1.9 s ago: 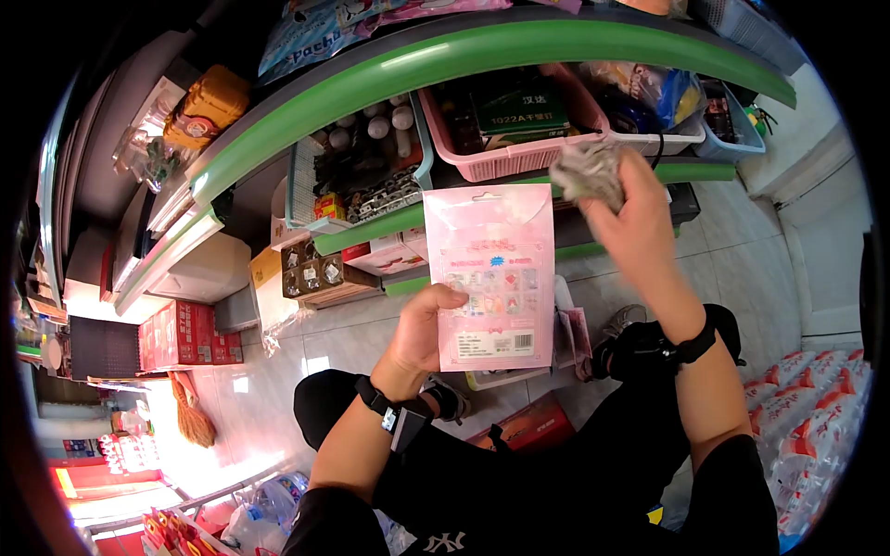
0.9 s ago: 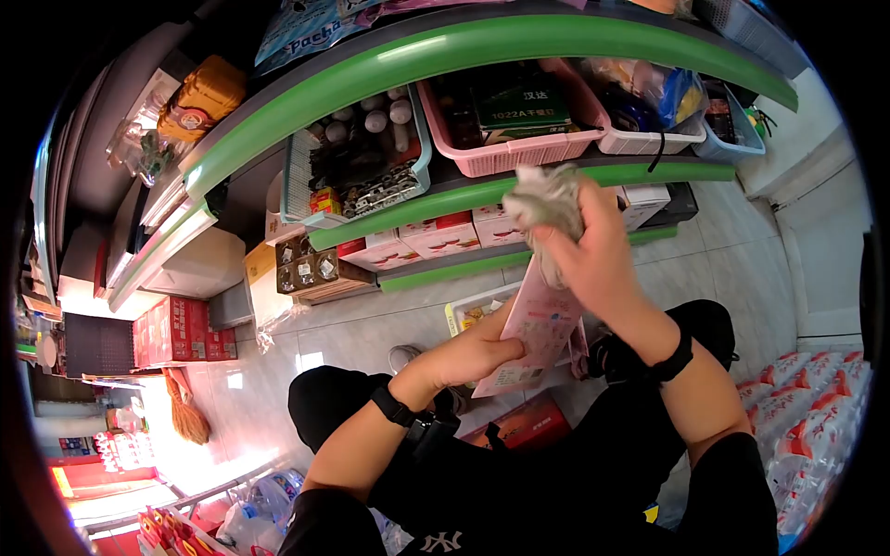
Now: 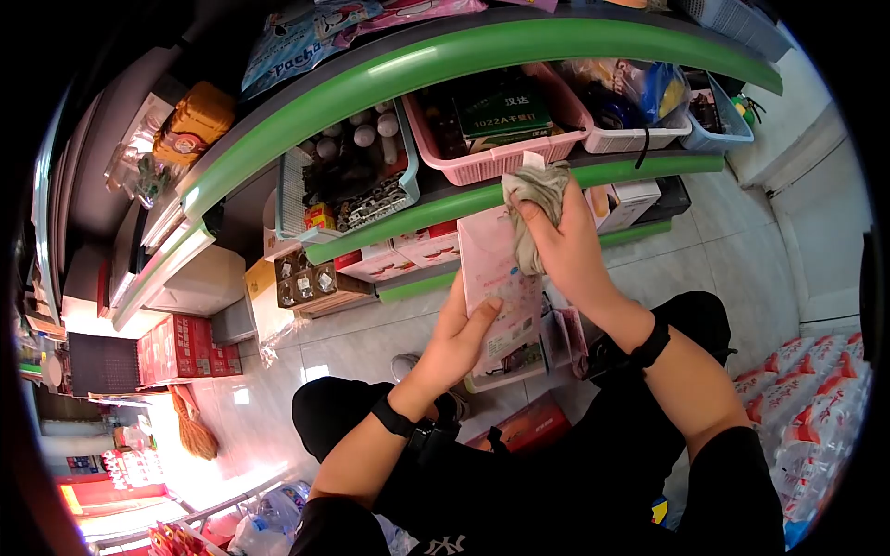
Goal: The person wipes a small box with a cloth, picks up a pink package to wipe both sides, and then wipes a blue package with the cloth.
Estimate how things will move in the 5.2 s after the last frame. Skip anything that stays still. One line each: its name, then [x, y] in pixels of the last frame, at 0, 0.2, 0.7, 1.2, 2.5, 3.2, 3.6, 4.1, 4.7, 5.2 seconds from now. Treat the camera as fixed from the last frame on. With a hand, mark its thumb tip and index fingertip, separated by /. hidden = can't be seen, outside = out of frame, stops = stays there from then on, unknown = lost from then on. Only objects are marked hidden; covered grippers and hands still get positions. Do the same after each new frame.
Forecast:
pink sticker package: [501, 285] [493, 283] [488, 269] [436, 246] [461, 201] [405, 145] [414, 140] [414, 131] stops
gray-beige wiping cloth: [535, 206] [542, 198] [538, 186] [471, 334] [534, 300] [450, 201] [454, 196] [488, 259] [545, 275] [567, 359]
left hand: [495, 302]/[484, 255] [486, 298]/[476, 255] [474, 287]/[474, 249] [390, 242]/[423, 223] [428, 249]/[446, 256] [367, 246]/[397, 242] [375, 244]/[404, 237] [357, 217]/[364, 187] [361, 219]/[361, 203] [413, 252]/[426, 268]
right hand: [522, 204]/[536, 180] [530, 195]/[544, 172] [539, 208]/[548, 173] [504, 343]/[481, 312] [506, 239]/[493, 234] [440, 161]/[426, 163] [448, 154]/[433, 163] [475, 204]/[462, 203] [530, 228]/[525, 241] [544, 339]/[554, 331]

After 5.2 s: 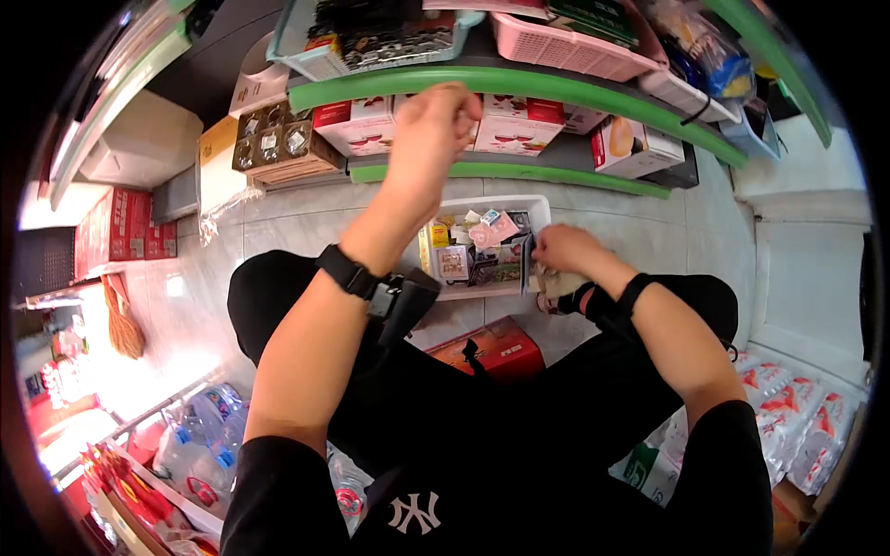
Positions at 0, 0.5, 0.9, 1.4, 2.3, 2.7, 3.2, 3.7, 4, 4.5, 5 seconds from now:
blue sticker package: [527, 264] [525, 265] [535, 254] [579, 172] [552, 88] [602, 133] [577, 108] [579, 157] [593, 160] [583, 132] [606, 154]
gray-beige wiping cloth: [558, 284] [548, 292] [563, 274] [687, 223] [672, 95] [642, 77] [537, 147] [613, 88] [644, 76] [532, 183] [646, 83]
left hand: [462, 93]/[472, 116] [457, 89]/[479, 106] [480, 106]/[496, 120] [522, 154]/[516, 117] [503, 142]/[512, 94] [561, 211]/[558, 112] [527, 225]/[538, 154] [552, 232]/[548, 137] [552, 246]/[552, 145] [522, 257]/[543, 208] [577, 243]/[571, 135]
right hand: [539, 256]/[549, 251] [527, 269]/[536, 264] [546, 248]/[560, 245] [653, 172]/[672, 185] [684, 91]/[670, 69] [638, 94]/[662, 66] [549, 189]/[566, 117] [615, 116]/[644, 88] [639, 97]/[664, 83] [549, 223]/[560, 148] [644, 91]/[656, 67]

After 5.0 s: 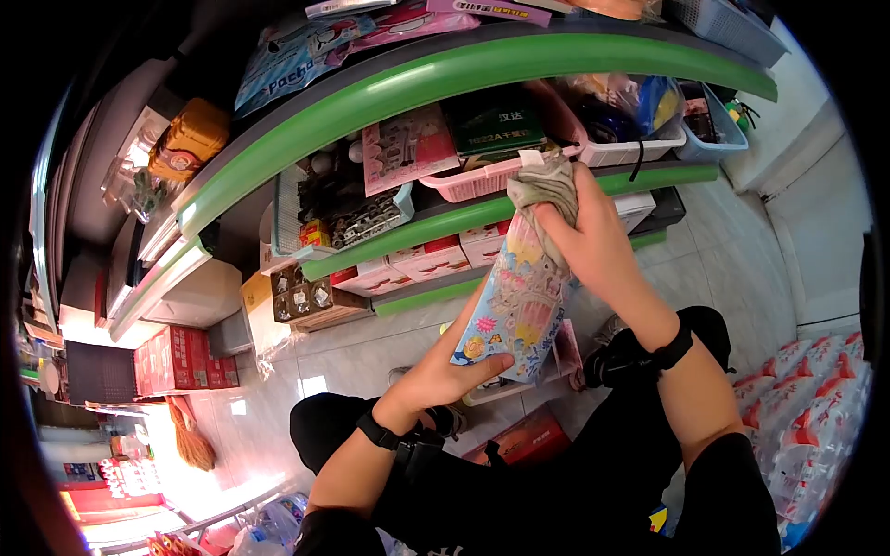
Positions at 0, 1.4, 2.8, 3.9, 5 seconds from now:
blue sticker package: [520, 289] [503, 319] [535, 248] [507, 324] [491, 291]
gray-beige wiping cloth: [545, 197] [488, 246] [464, 298] [519, 212] [539, 217]
left hand: [514, 368]/[496, 277] [515, 347]/[522, 320] [509, 355]/[516, 321] [491, 341]/[499, 291] [486, 316]/[476, 266]
right hand: [542, 209]/[552, 172] [488, 271]/[506, 223] [478, 315]/[470, 257] [515, 230]/[541, 195] [533, 204]/[534, 191]

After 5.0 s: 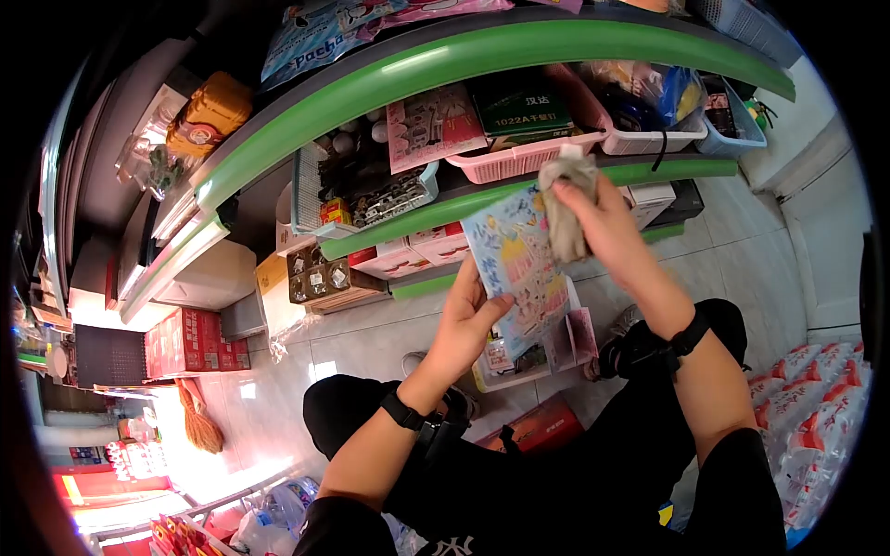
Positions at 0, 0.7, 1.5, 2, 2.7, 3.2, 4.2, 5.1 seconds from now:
blue sticker package: [517, 271] [517, 304] [513, 287] [470, 242] [483, 283] [511, 309] [453, 267] [509, 304]
gray-beige wiping cloth: [566, 199] [507, 235] [518, 224] [545, 208] [498, 268] [506, 256] [533, 324] [518, 252]
left hand: [511, 296]/[502, 245] [521, 313]/[526, 285] [519, 304]/[521, 279] [459, 274]/[449, 235] [434, 255]/[474, 244] [458, 265]/[495, 274] [392, 234]/[438, 221] [463, 260]/[493, 258]
right hand: [561, 185]/[561, 174] [516, 254]/[526, 220] [518, 238]/[536, 199] [541, 212]/[562, 198] [516, 291]/[515, 245] [521, 276]/[523, 235] [563, 339]/[529, 292] [540, 268]/[534, 228]

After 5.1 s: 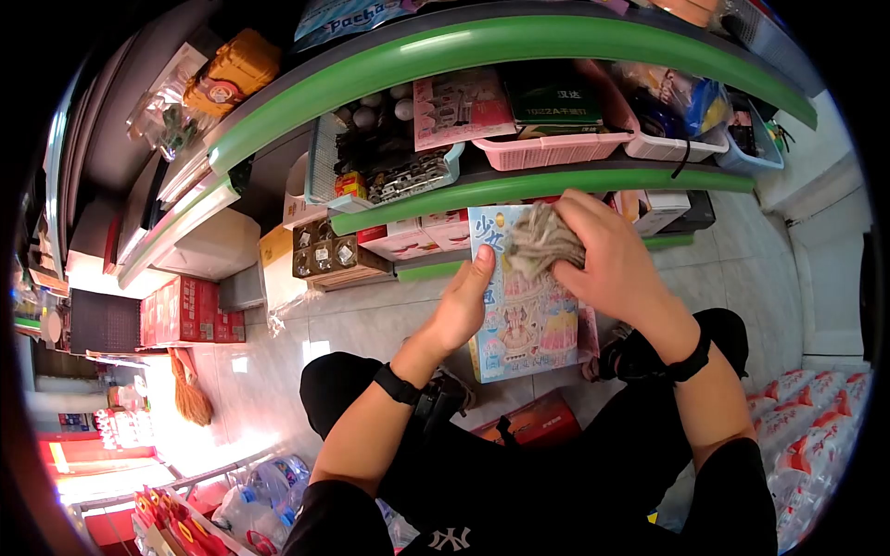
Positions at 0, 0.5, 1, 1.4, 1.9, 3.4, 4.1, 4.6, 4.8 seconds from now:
blue sticker package: [524, 293] [508, 271] [482, 235] [464, 221] [462, 224] [434, 232] [510, 243] [522, 262] [517, 247]
gray-beige wiping cloth: [542, 240] [514, 259] [590, 202] [550, 243] [542, 251] [566, 230] [485, 310] [558, 207] [490, 300]
left hand: [483, 245]/[511, 246] [453, 218]/[493, 221] [459, 220]/[465, 206] [452, 216]/[446, 196] [457, 219]/[452, 203] [342, 233]/[466, 186] [437, 231]/[520, 224] [461, 241]/[541, 240] [457, 237]/[531, 232]
right hand: [563, 259]/[561, 218] [527, 277]/[533, 240] [589, 174]/[569, 183] [539, 237]/[529, 210] [531, 255]/[526, 216] [550, 251]/[561, 187] [503, 321]/[501, 284] [561, 233]/[578, 191] [501, 322]/[508, 278]

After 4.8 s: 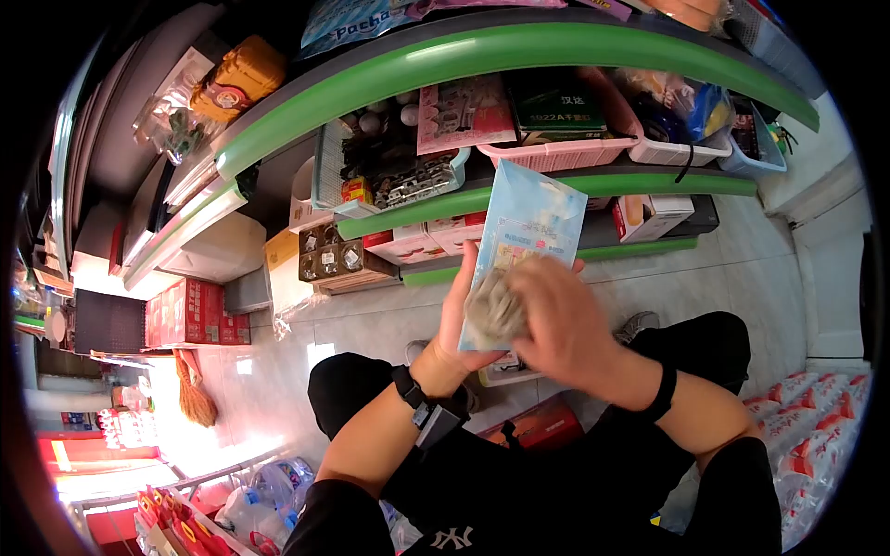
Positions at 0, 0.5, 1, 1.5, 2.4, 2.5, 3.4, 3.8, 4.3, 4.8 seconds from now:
blue sticker package: [521, 253] [539, 238] [540, 254] [505, 251] [495, 256] [502, 261] [527, 280] [546, 281] [540, 299] [541, 298]
gray-beige wiping cloth: [495, 306] [509, 285] [514, 280] [480, 353] [518, 277] [545, 236] [563, 220] [585, 206] [592, 213] [565, 219]
left hand: [463, 243]/[535, 238] [499, 273]/[538, 274] [497, 265]/[549, 267] [444, 239]/[536, 230] [437, 257]/[504, 235] [438, 258]/[510, 239] [490, 287]/[533, 268] [515, 327]/[523, 247] [530, 295]/[539, 265] [535, 312]/[544, 283]
right hand: [506, 327]/[513, 284] [523, 307]/[526, 260] [528, 301]/[529, 257] [494, 361]/[489, 329] [537, 295]/[535, 256] [559, 254]/[564, 215] [571, 239]/[580, 185] [576, 211]/[584, 178] [584, 205]/[570, 186] [561, 236]/[577, 202]

